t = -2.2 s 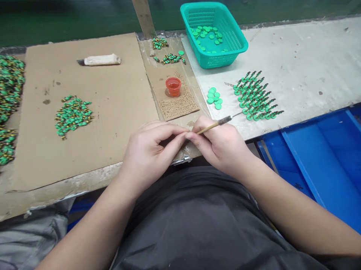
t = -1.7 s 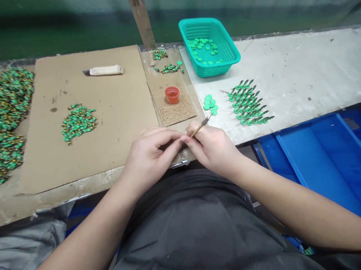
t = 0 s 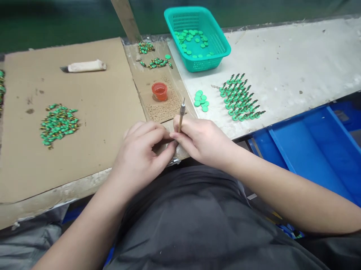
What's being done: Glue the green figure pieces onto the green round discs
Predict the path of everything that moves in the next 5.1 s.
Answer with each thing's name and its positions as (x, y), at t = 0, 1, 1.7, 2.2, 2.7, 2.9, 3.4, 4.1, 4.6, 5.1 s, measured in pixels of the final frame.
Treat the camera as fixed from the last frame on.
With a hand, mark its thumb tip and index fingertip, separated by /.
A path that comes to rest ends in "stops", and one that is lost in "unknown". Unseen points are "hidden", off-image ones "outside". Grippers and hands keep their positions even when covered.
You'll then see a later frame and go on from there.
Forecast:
thin wooden-handled glue brush: (181, 119) (218, 124) (232, 146) (252, 150) (251, 146) (251, 148) (245, 161) (217, 134) (213, 91) (190, 48)
green round disc: hidden (166, 175) (198, 99) hidden hidden hidden hidden hidden hidden hidden
small green and gold figure: hidden (162, 165) (194, 96) hidden hidden hidden hidden hidden hidden hidden
green round disc: hidden hidden hidden hidden hidden hidden (195, 91) (167, 136) (161, 132) (166, 137)
left hand: (174, 140)/(171, 144) (156, 150)/(164, 163) (198, 86)/(187, 102) (223, 70)/(219, 75) (223, 61)/(217, 70) (197, 76)/(194, 86) (191, 88)/(192, 92) (164, 138)/(168, 134) (155, 143)/(164, 137) (159, 152)/(166, 146)
right hand: (171, 133)/(173, 139) (197, 125)/(200, 137) (214, 147)/(211, 156) (237, 149)/(232, 155) (237, 147)/(234, 155) (239, 149)/(237, 158) (233, 164)/(232, 173) (221, 147)/(201, 140) (206, 89)/(187, 96) (173, 44)/(164, 51)

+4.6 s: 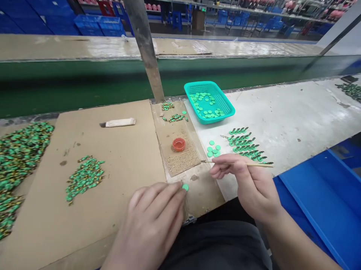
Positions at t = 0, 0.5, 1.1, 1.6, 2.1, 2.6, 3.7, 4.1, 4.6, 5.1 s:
thin wooden-handled glue brush: (237, 164) (218, 134) (199, 125) (194, 124) (197, 123) (225, 198) (222, 190) (221, 188) (219, 177) (190, 120)
left hand: (180, 202)/(187, 193) (182, 209)/(186, 200) (181, 210)/(188, 198) (182, 209)/(188, 197) (182, 208)/(188, 198) (181, 218)/(189, 203) (184, 219)/(189, 199) (183, 219)/(190, 200) (181, 218)/(190, 197) (180, 212)/(188, 198)
right hand: (231, 161)/(213, 163) (205, 129)/(196, 128) (176, 136)/(181, 144) (175, 133)/(179, 145) (175, 134)/(180, 143) (191, 188)/(190, 196) (189, 187)/(190, 197) (190, 186)/(191, 196) (194, 181)/(194, 186) (171, 132)/(181, 142)

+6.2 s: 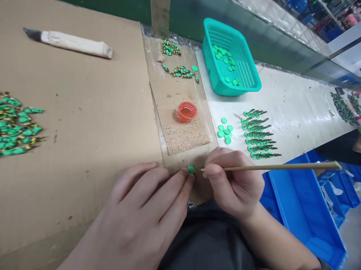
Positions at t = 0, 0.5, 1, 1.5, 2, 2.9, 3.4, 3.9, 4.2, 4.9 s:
thin wooden-handled glue brush: (268, 167) (262, 169) (261, 168) (310, 102) (228, 85) (287, 141) (261, 166) (250, 167) (256, 166) (274, 79)
left hand: (181, 206)/(192, 183) (182, 203)/(193, 186) (181, 205)/(192, 186) (179, 205)/(191, 186) (178, 200)/(190, 186) (181, 200)/(191, 184) (185, 198)/(197, 183) stops
right hand: (204, 169)/(210, 183) (196, 171)/(208, 185) (197, 171)/(207, 184) (218, 110)/(218, 128) (192, 94)/(197, 110) (221, 140)/(221, 148) (202, 172)/(210, 182) (199, 172)/(209, 184) (202, 171)/(212, 183) (213, 94)/(219, 116)

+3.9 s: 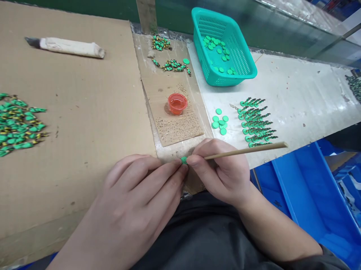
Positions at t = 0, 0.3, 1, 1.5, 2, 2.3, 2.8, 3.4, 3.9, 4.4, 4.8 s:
thin wooden-handled glue brush: (237, 152) (243, 151) (251, 55) (201, 60) (224, 63) (243, 140) (238, 153) (245, 155) (240, 153) (234, 149) (233, 149)
left hand: (178, 187)/(188, 174) (177, 186)/(188, 173) (176, 185)/(188, 171) (171, 183)/(186, 172) (174, 185)/(188, 172) (175, 186)/(187, 172) stops
right hand: (186, 160)/(197, 172) (188, 159)/(199, 171) (190, 78)/(200, 101) (170, 75)/(185, 100) (182, 76)/(194, 98) (191, 146)/(203, 161) (187, 156)/(197, 169) (189, 158)/(197, 170) (187, 159)/(198, 171) (188, 157)/(196, 167) (188, 154)/(196, 167)

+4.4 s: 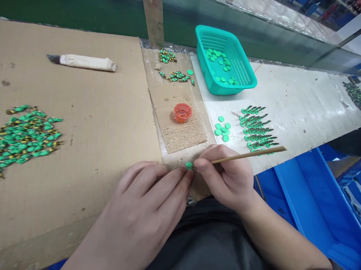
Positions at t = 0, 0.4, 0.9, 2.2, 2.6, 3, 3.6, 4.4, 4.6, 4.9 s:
thin wooden-handled glue brush: (238, 157) (238, 156) (264, 145) (218, 201) (252, 246) (247, 266) (231, 185) (237, 143) (237, 143) (249, 166)
small green and gold figure: hidden hidden hidden hidden hidden hidden (168, 194) (193, 168) (195, 168) (197, 171)
left hand: (183, 192)/(193, 176) (183, 192)/(193, 174) (185, 190)/(196, 172) outside unknown
right hand: (194, 164)/(202, 174) (194, 162)/(202, 173) (231, 143)/(223, 153) (191, 192)/(191, 191) (210, 217)/(189, 218) unknown

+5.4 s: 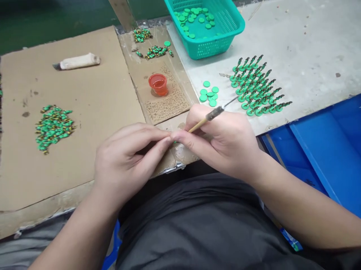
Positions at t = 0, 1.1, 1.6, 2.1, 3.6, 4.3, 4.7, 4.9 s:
thin wooden-handled glue brush: (206, 120) (209, 100) (193, 93) (186, 97) (207, 111) (199, 112) (197, 103) (229, 94)
right hand: (171, 132)/(180, 139) (169, 123)/(181, 132) (165, 123)/(178, 131) (161, 126)/(176, 134) (173, 137)/(174, 143) (169, 136)/(170, 144) (172, 131)/(180, 140) (185, 123)/(194, 131)

